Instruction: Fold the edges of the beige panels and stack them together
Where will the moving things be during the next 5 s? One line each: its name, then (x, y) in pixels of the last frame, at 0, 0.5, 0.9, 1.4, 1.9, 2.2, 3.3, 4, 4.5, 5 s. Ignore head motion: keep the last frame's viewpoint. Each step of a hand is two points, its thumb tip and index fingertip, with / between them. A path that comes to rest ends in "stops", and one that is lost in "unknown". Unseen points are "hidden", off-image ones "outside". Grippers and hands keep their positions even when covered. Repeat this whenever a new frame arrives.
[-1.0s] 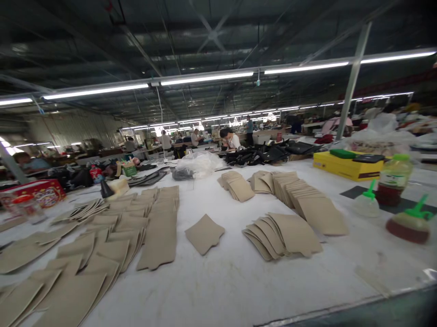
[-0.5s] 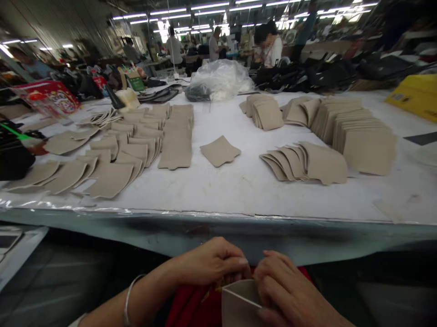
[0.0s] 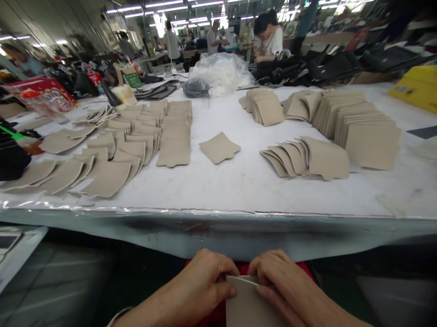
beige panel: (247, 303) (252, 304) (263, 306) (276, 300) (275, 294) (274, 293) (275, 294) (272, 287) (280, 284) (318, 247)
left hand: (233, 293)/(244, 293) (238, 285)/(248, 296) (259, 286)/(267, 297) (261, 281)/(271, 292) (254, 277)/(269, 285) (252, 274)/(268, 283) (267, 281)/(273, 276) (252, 252)/(256, 267) (261, 259)/(262, 272) (235, 197)/(239, 203)
right hand: (260, 282)/(256, 292) (265, 280)/(270, 296) (269, 282)/(279, 296) (278, 286)/(280, 286) (281, 279)/(290, 284) (286, 276)/(292, 282) (285, 277)/(286, 282) (281, 271)/(291, 283) (286, 281)/(293, 285) (346, 236)/(356, 251)

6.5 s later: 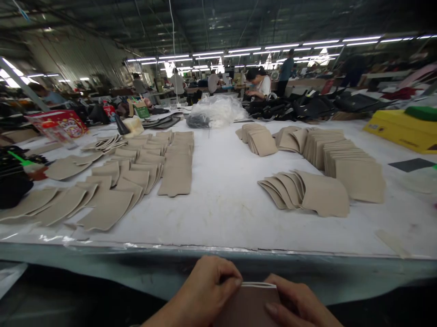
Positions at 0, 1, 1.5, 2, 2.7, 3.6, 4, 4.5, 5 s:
beige panel: (249, 305) (232, 322) outside (244, 326) outside outside outside outside outside
left hand: (235, 280)/(243, 287) (240, 293)/(241, 300) (237, 299)/(241, 309) (240, 292)/(246, 302) outside outside outside outside outside
right hand: (265, 306)/(266, 317) (251, 295)/(246, 301) (252, 300)/(249, 309) outside outside outside outside outside outside

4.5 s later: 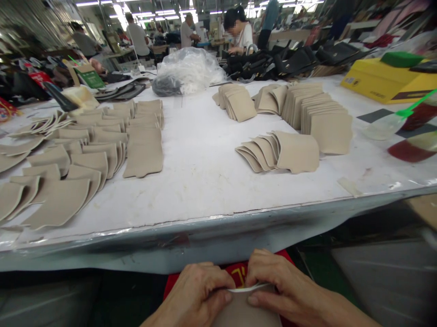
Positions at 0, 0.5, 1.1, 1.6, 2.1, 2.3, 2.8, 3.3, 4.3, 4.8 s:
beige panel: (244, 309) (247, 308) (250, 307) (253, 302) (265, 270) (291, 252) (291, 217) (272, 219) (267, 205) (327, 181)
left hand: (234, 293)/(237, 307) (234, 291)/(236, 305) (237, 293)/(243, 296) (235, 279)/(240, 290) unknown
right hand: (249, 299)/(251, 300) (256, 297)/(265, 304) (257, 290)/(269, 306) (256, 279)/(280, 298) (280, 251)/(299, 270) (306, 213)/(322, 237) (314, 205)/(302, 196) (274, 207)/(271, 211) (283, 197)/(290, 212) (351, 155)/(324, 160)

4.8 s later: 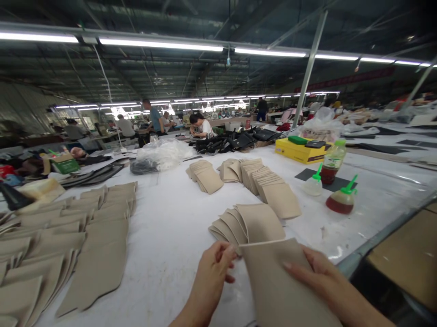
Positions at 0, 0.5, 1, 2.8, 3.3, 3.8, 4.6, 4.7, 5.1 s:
beige panel: (281, 283) (266, 221) (261, 219) (236, 228) (220, 221) (222, 214) (220, 219) stops
stack of beige panels: (244, 226) (243, 225) (246, 219) (231, 226) (216, 217) (217, 214) (219, 218) stops
left hand: (233, 243)/(229, 251) (226, 209)/(225, 211) (247, 204)/(231, 205) unknown
right hand: (285, 254)/(274, 250) (253, 206)/(255, 208) (251, 213)/(247, 201) (246, 209)/(258, 200) (222, 205)/(237, 186) (223, 202)/(221, 194) (224, 210)/(233, 195) (225, 211)/(230, 195) (222, 213)/(229, 189)

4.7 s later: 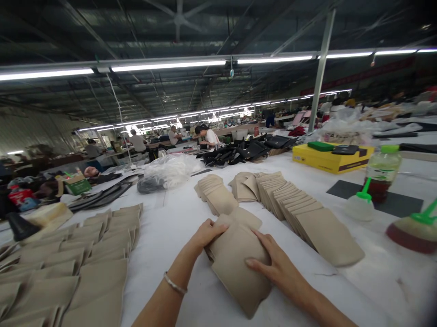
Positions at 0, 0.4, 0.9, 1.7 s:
beige panel: (241, 270) (241, 272) (220, 310) (218, 326)
stack of beige panels: (238, 259) (239, 262) (217, 287) (213, 302)
left hand: (226, 225)/(220, 229) (228, 229)/(230, 231) (205, 305)/(201, 240) outside/(194, 265)
right hand: (248, 259)/(251, 229) (245, 264)/(250, 223) (227, 309)/(220, 230) outside/(241, 256)

